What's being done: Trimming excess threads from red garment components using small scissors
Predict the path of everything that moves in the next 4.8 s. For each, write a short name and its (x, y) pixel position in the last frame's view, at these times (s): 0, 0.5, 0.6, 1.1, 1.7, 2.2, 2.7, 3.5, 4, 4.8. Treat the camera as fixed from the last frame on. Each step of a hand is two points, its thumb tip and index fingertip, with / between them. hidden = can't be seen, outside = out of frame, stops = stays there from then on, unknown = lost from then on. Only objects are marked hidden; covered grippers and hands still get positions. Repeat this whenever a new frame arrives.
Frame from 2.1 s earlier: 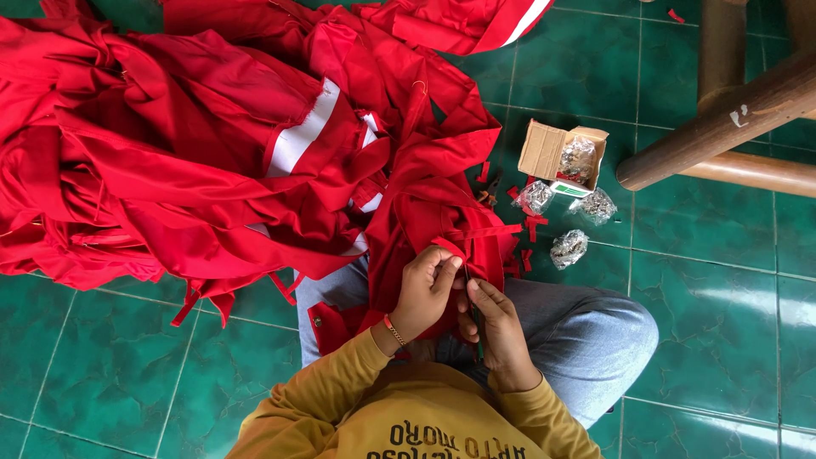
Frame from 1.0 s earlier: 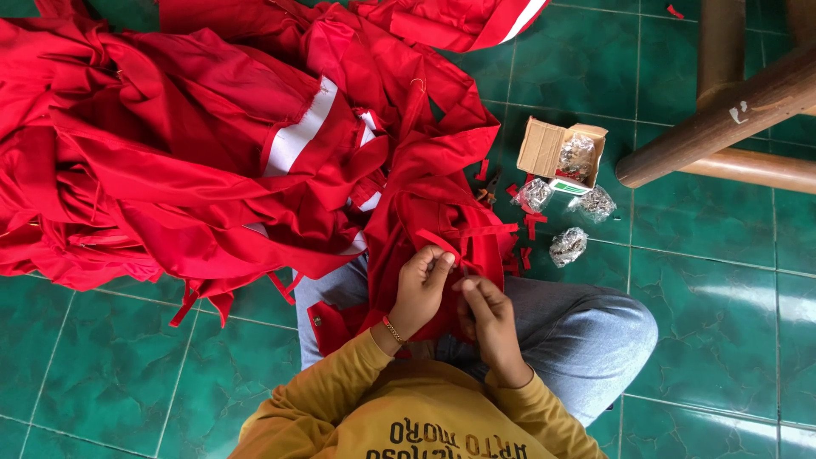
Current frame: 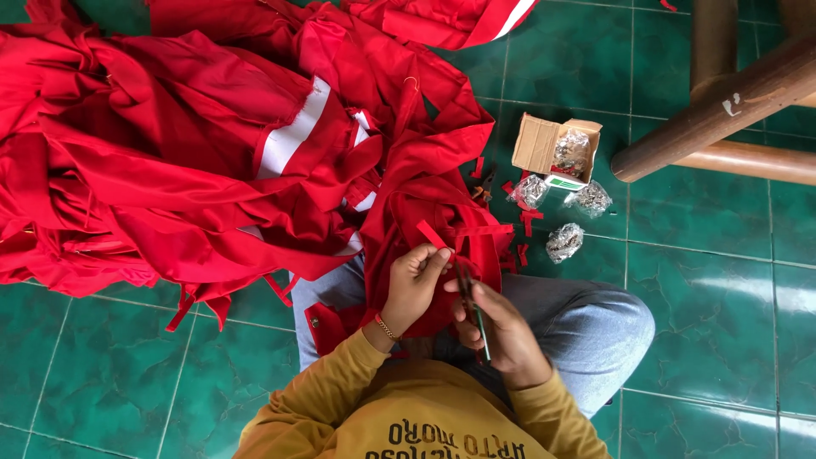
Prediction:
small dark thread snips: (474, 312) (469, 304) (469, 303) (469, 300) (468, 298) (519, 265) (490, 263) (497, 270) stops
left hand: (445, 252)/(451, 255) (443, 258)/(447, 260) (443, 259)/(445, 263) (437, 254)/(440, 260) (439, 257)/(443, 259) (439, 265)/(439, 271) (466, 256)/(463, 245) (452, 246)/(452, 251) (460, 244)/(456, 253) (448, 243)/(446, 252)
right hand: (475, 287)/(447, 284) (467, 278)/(443, 278) (466, 277)/(446, 277) (462, 273)/(446, 279) (461, 269)/(445, 273) (504, 246)/(490, 260) (459, 256)/(465, 256) (465, 271)/(469, 274) (467, 268)/(472, 274) (475, 268)/(489, 260)

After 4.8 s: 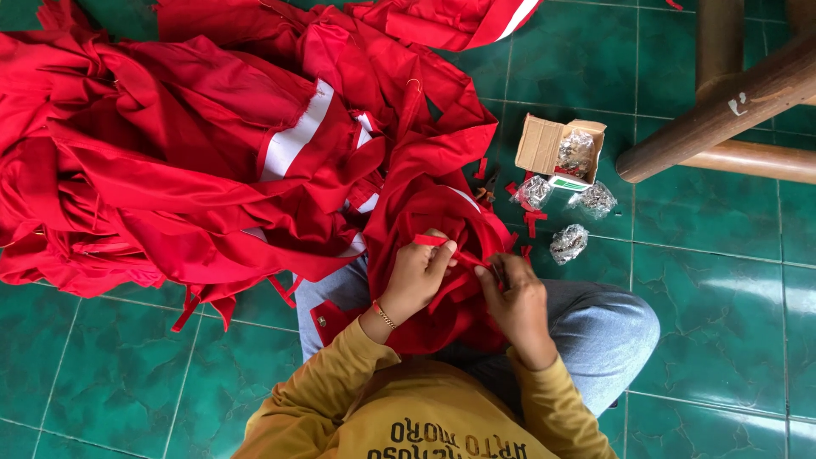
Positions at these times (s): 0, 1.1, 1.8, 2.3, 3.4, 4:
small dark thread snips: (501, 277) (482, 310) (481, 311) (476, 309) (475, 308) (487, 312)
left hand: (451, 244)/(449, 253) (458, 251)/(460, 257) (462, 255)/(464, 261) (460, 257)/(463, 266) (455, 261)/(462, 269) (447, 255)/(453, 265)
right hand: (478, 269)/(492, 260) (483, 280)/(459, 290) (480, 279)/(460, 287) (471, 280)/(455, 292) (472, 283)/(455, 301) (470, 295)/(467, 277)

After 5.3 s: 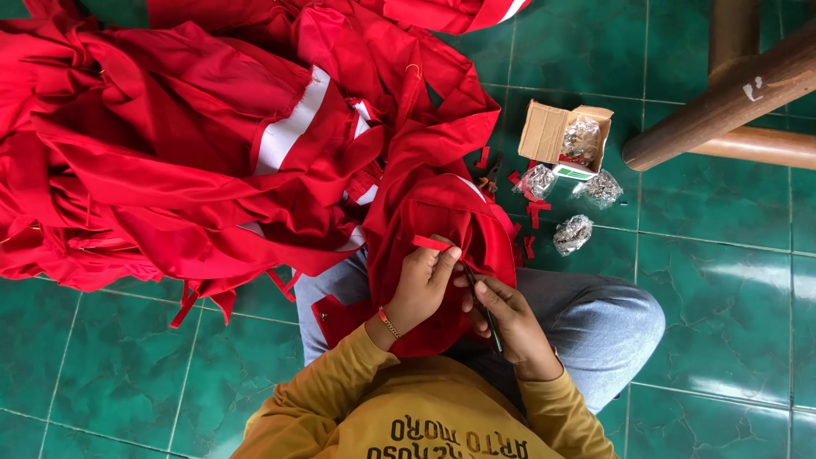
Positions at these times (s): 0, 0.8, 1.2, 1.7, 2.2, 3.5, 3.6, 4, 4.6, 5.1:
small dark thread snips: (485, 309) (481, 307) (479, 302) (476, 299) (474, 299) (476, 314) (471, 308) (468, 297) (468, 296) (479, 308)
right hand: (481, 282)/(463, 277) (475, 284)/(463, 278) (472, 280)/(460, 282) (468, 280)/(458, 287) (468, 280)/(458, 287) (471, 292)/(461, 280) (465, 291)/(460, 278) (463, 291)/(459, 278) (463, 289)/(457, 280) (473, 279)/(459, 278)

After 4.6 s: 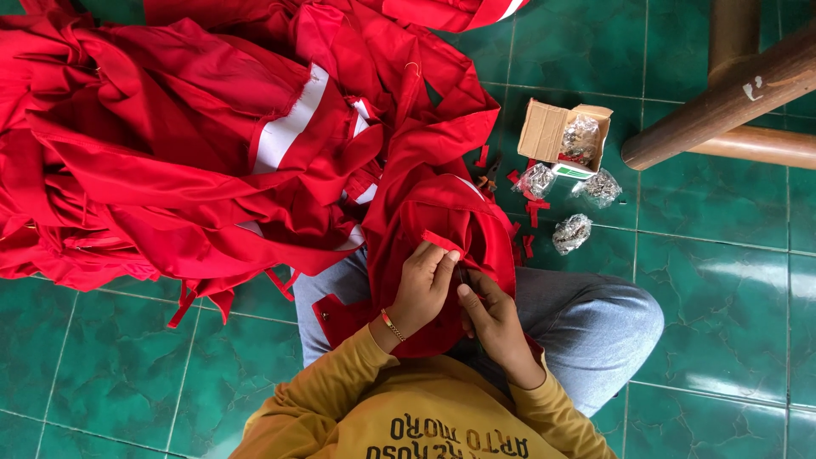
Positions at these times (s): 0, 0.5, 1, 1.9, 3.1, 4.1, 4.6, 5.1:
small dark thread snips: (468, 296) (479, 307) (476, 306) (484, 286) (470, 296) (474, 297) (474, 311) (490, 286)
right hand: (463, 289)/(457, 279) (473, 278)/(459, 277) (471, 279)/(457, 282) (459, 267)/(462, 266) (461, 292)/(458, 282) (463, 281)/(456, 301) (466, 284)/(456, 286) (469, 270)/(471, 267)

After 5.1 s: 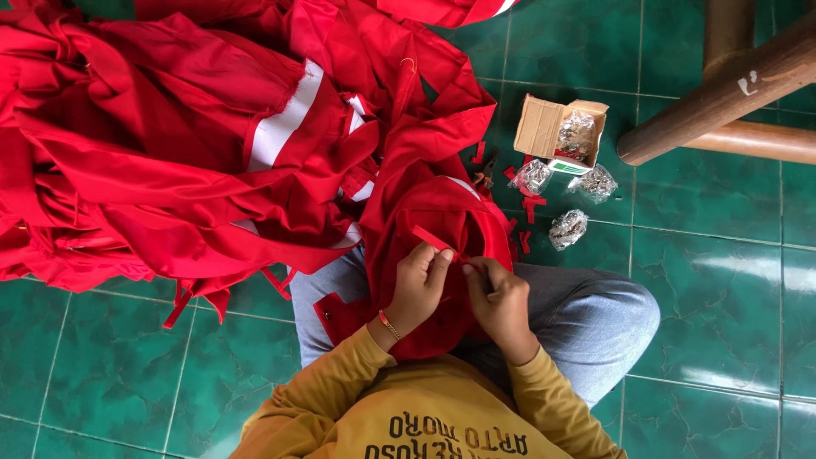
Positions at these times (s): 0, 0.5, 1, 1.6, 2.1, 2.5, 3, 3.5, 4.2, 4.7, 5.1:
small dark thread snips: (487, 282) (491, 274) (476, 305) (474, 298) (474, 299) (484, 275) (469, 268) (487, 271) (492, 264) (490, 269) (480, 275)
left hand: (443, 255)/(445, 263) (448, 253)/(447, 263) (446, 252)/(448, 261) (445, 250)/(446, 258) (449, 251)/(450, 259) (441, 243)/(438, 240) (451, 247)/(445, 241) (443, 245)/(438, 243) (443, 251)/(410, 232) (454, 254)/(444, 235) (457, 265)/(449, 237)
right hand: (466, 267)/(468, 263) (471, 262)/(475, 260) (469, 280)/(451, 279) (463, 270)/(454, 274) (462, 273)/(453, 272) (472, 278)/(482, 248) (457, 269)/(463, 240) (471, 263)/(474, 240) (461, 267)/(485, 229) (484, 269)/(490, 241) (469, 277)/(462, 256)

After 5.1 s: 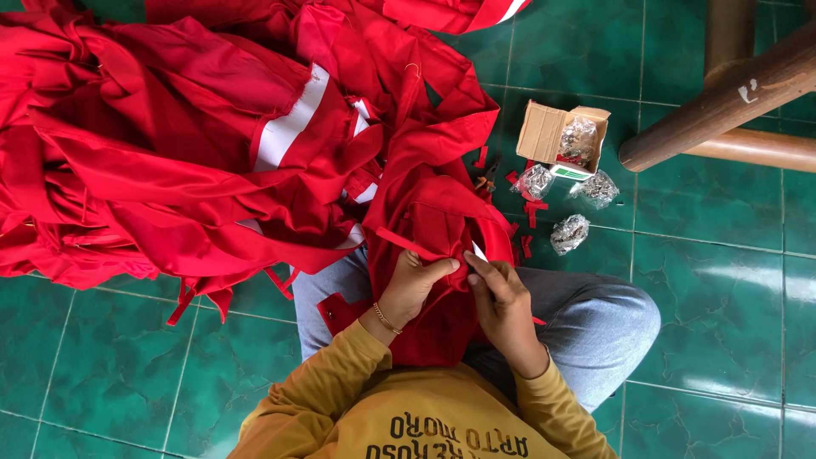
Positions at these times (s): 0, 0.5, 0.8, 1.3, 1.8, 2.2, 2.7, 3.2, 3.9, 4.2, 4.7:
small dark thread snips: (483, 277) (480, 272) (479, 268) (498, 243) (664, 66) (460, 130) (506, 164) (501, 238) (482, 264) (467, 309) (468, 303)
red garment with loose straps: (436, 250) (437, 251) (435, 250) (434, 253) (462, 191) (436, 223) (442, 212) (446, 216) (441, 216) (449, 218) (449, 218)
left hand: (460, 267)/(453, 239) (459, 266)/(450, 239) (455, 269)/(446, 241) (430, 263)/(423, 236) (360, 270)/(344, 229) (412, 237)/(396, 198) (431, 240)/(432, 226) (444, 259)/(382, 193) (436, 239)/(433, 240) (449, 243)/(446, 248) (452, 249)/(450, 254)
right hand: (472, 278)/(466, 257) (468, 279)/(462, 264) (471, 283)/(477, 254) (486, 252)/(494, 238) (648, 97)/(621, 32) (476, 132)/(450, 111) (471, 160)/(494, 128) (462, 235)/(472, 253) (464, 259)/(472, 225) (475, 284)/(437, 286) (477, 278)/(447, 283)

